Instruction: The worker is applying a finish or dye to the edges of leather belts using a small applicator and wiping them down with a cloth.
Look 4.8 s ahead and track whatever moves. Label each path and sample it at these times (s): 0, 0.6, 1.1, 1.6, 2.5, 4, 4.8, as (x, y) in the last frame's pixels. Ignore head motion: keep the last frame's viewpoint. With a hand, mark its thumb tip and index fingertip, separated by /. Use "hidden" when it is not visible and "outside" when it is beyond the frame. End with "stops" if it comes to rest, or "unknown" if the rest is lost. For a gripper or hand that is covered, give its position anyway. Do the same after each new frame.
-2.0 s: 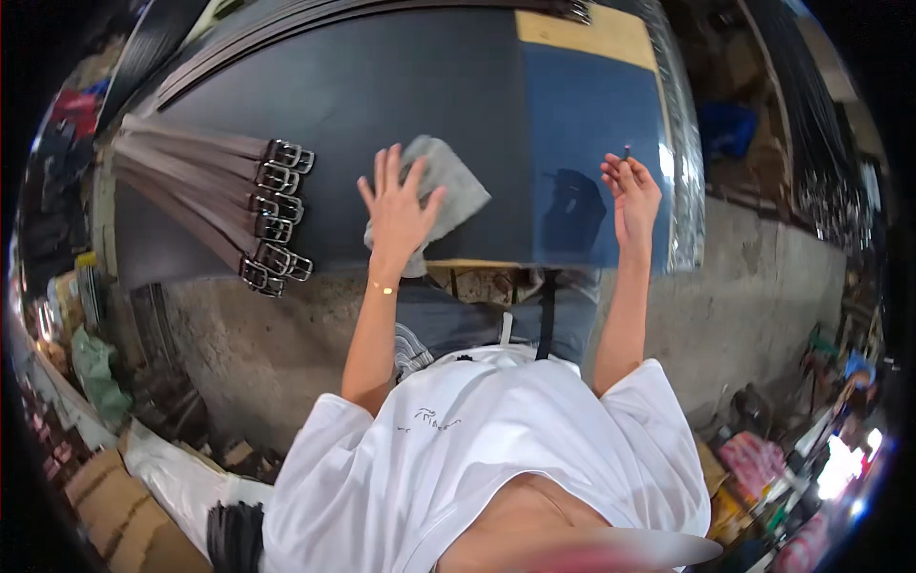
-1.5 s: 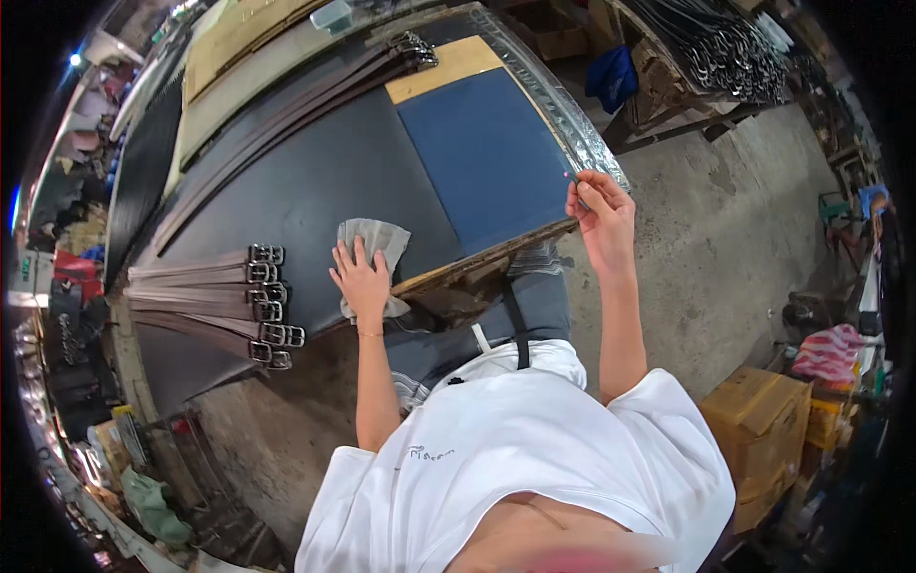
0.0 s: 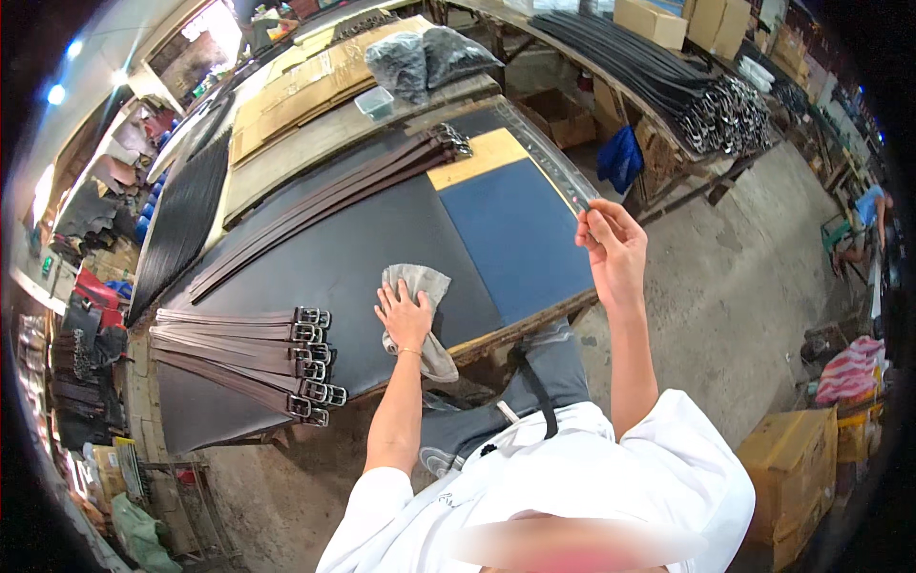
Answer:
small green applicator stick: (584, 209) (572, 261) (562, 263) (543, 236) (541, 276) (535, 245) (560, 252)
right hand: (594, 212)/(587, 204) (580, 263)/(578, 251) (571, 265)/(568, 252) (550, 248)/(552, 236) (544, 276)/(549, 266) (541, 239)/(524, 234) (567, 251)/(546, 243)

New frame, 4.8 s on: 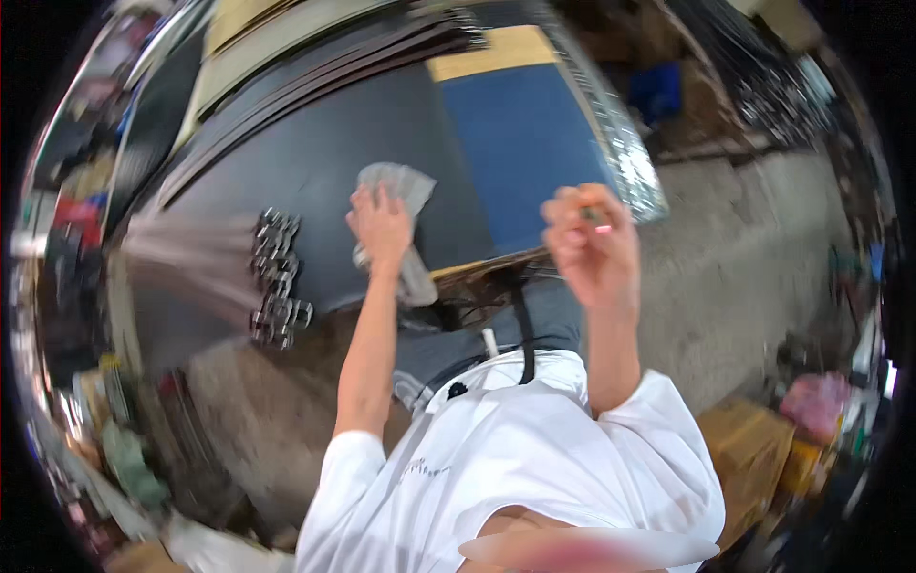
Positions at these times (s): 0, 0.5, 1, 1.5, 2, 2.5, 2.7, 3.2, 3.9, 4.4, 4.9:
grey cloth rag: (401, 209) (498, 173) stops
small green applicator stick: (594, 218) (605, 208) (470, 192) (493, 206) (451, 194) (366, 252) (373, 260) (377, 260) (370, 247) (378, 242) (382, 245)
brown leather belt with buckle: hidden hidden hidden (203, 279) (320, 262) (338, 262) stops
left hand: (399, 200)/(382, 184) (480, 143)/(463, 123) (264, 281)/(254, 284) (284, 260)/(275, 262) (379, 304)/(368, 296) (396, 288)/(386, 269) (403, 286)/(392, 268) (406, 279)/(396, 271) (405, 281)/(398, 278) (408, 276)/(392, 257) (410, 276)/(395, 257)
right hand: (604, 220)/(576, 199) (613, 210)/(603, 199) (480, 187)/(468, 185) (500, 205)/(490, 200) (451, 192)/(443, 190) (365, 241)/(360, 246) (373, 247)/(365, 253) (378, 248)/(369, 254) (369, 234)/(363, 239) (379, 230)/(371, 236) (382, 234)/(375, 240)

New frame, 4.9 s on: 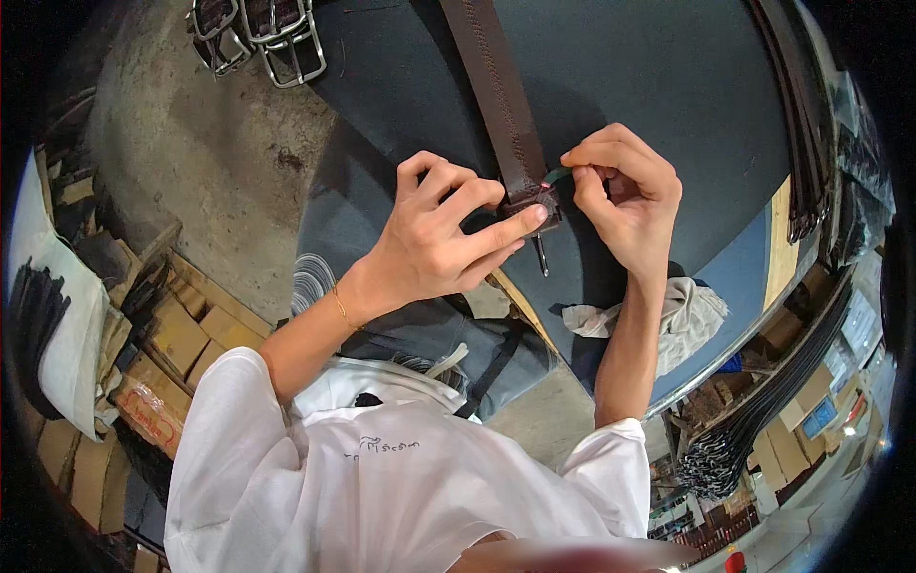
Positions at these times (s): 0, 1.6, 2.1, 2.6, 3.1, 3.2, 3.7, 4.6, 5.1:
grey cloth rag: (680, 318) (680, 318) (680, 318) (680, 318) (680, 318) (680, 318) (680, 318) (604, 191) (623, 138)
small green applicator stick: (557, 175) (530, 219) (630, 245) (569, 210) (556, 212) (555, 212) (665, 280) (690, 374) (660, 341)
brown leather belt with buckle: (495, 89) hidden (487, 72) (494, 73) (507, 73) (510, 74) outside stops
right hand: (579, 169)/(567, 160) (549, 225)/(552, 214) (632, 253)/(636, 244) (587, 222)/(588, 215) (571, 223)/(576, 215) (570, 223)/(575, 215) (670, 301)/(678, 279) (686, 384)/(694, 370) (660, 348)/(665, 335)

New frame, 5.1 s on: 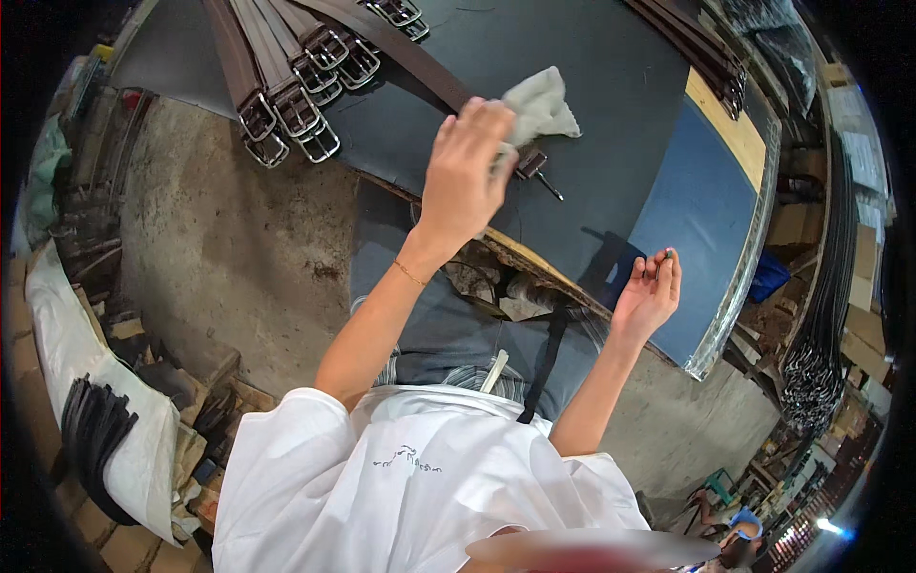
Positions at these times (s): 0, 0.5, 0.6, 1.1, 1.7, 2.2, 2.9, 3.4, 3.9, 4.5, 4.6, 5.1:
grey cloth rag: (527, 112) (539, 132) (545, 154) (483, 69) (506, 44) stops
small green applicator stick: (668, 254) (664, 250) (666, 250) (668, 252) (667, 256) (667, 256) (666, 253) (667, 252) (672, 221) (602, 157) (597, 169) (568, 187)
brown leather belt with buckle: (408, 57) (408, 57) (408, 57) (408, 57) (414, 63) (433, 41) (438, 28) (443, 31) (465, 52) (469, 60) (472, 61) (481, 77)
left hand: (505, 158)/(509, 122) (535, 181)/(536, 152) (531, 181)/(525, 160) (509, 49)/outside (496, 148)/(502, 135) (542, 135)/(542, 122) (544, 142)/(529, 123) (551, 146)/(559, 98) (554, 203)/(564, 181) (552, 184)/(555, 177) (552, 187)/(555, 179) (536, 202)/(542, 193)
right hand: (672, 260)/(670, 246) (670, 258)/(666, 245) (671, 258)/(668, 245) (673, 260)/(671, 245) (670, 262)/(669, 247) (672, 263)/(669, 247) (669, 261)/(668, 246) (670, 260)/(668, 245) (677, 230)/(674, 212) (615, 166)/(611, 158) (609, 172)/(607, 166) (582, 187)/(583, 178)

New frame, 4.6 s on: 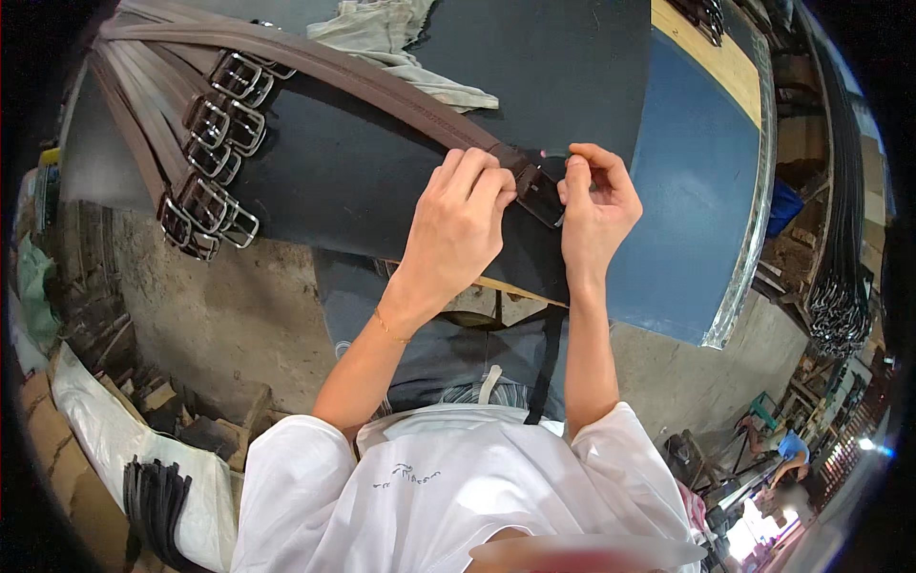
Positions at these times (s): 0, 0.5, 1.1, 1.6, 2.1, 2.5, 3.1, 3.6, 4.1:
small green applicator stick: (557, 153) (523, 190) (519, 190) (581, 161) (550, 159) (540, 161) (534, 165) (498, 169) (497, 172)
brown leather belt with buckle: (355, 77) (374, 93) (372, 95) (369, 88) (365, 90) (366, 90) (369, 90) (359, 89) (352, 90)
left hand: (503, 193)/(504, 186) (489, 215)/(491, 207) (490, 217)/(493, 210) (489, 197)/(502, 174) (480, 191)/(491, 171) (490, 184)/(495, 174) (489, 181)/(492, 175) (483, 210)/(492, 199) (485, 218)/(491, 203)
right hand: (572, 155)/(568, 147) (541, 184)/(539, 175) (533, 189)/(531, 178) (591, 163)/(591, 153) (566, 162)/(562, 155) (557, 163)/(555, 157) (549, 167)/(550, 157) (516, 175)/(514, 158) (524, 173)/(524, 157)

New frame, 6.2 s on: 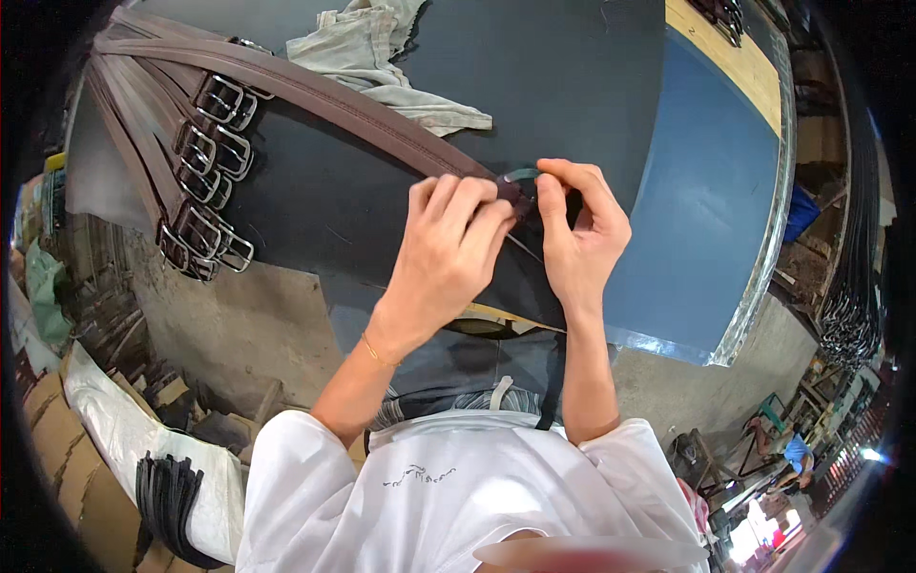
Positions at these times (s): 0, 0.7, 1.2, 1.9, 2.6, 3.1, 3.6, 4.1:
grey cloth rag: (368, 60) (368, 60) (381, 59) (471, 134) (464, 164) (450, 160) (441, 126) (653, 413)
small green applicator stick: (522, 173) (511, 176) (558, 153) (603, 138) (686, 326) (672, 336) (687, 358) (707, 415)
brown leather belt with buckle: (343, 109) (337, 110) (271, 77) stops
left hand: (503, 222)/(505, 208) (503, 228)/(499, 219) (368, 15)/(341, 1) (524, 179)/(525, 140) (476, 231)/(488, 185) (464, 220)/(477, 177) (455, 167)/(455, 120) (653, 403)/(671, 400)
right hand: (543, 178)/(544, 167) (534, 180)/(531, 167) (579, 162)/(574, 148) (618, 150)/(613, 134) (680, 332)/(687, 323) (674, 339)/(673, 356) (686, 362)/(686, 366) (705, 420)/(708, 407)

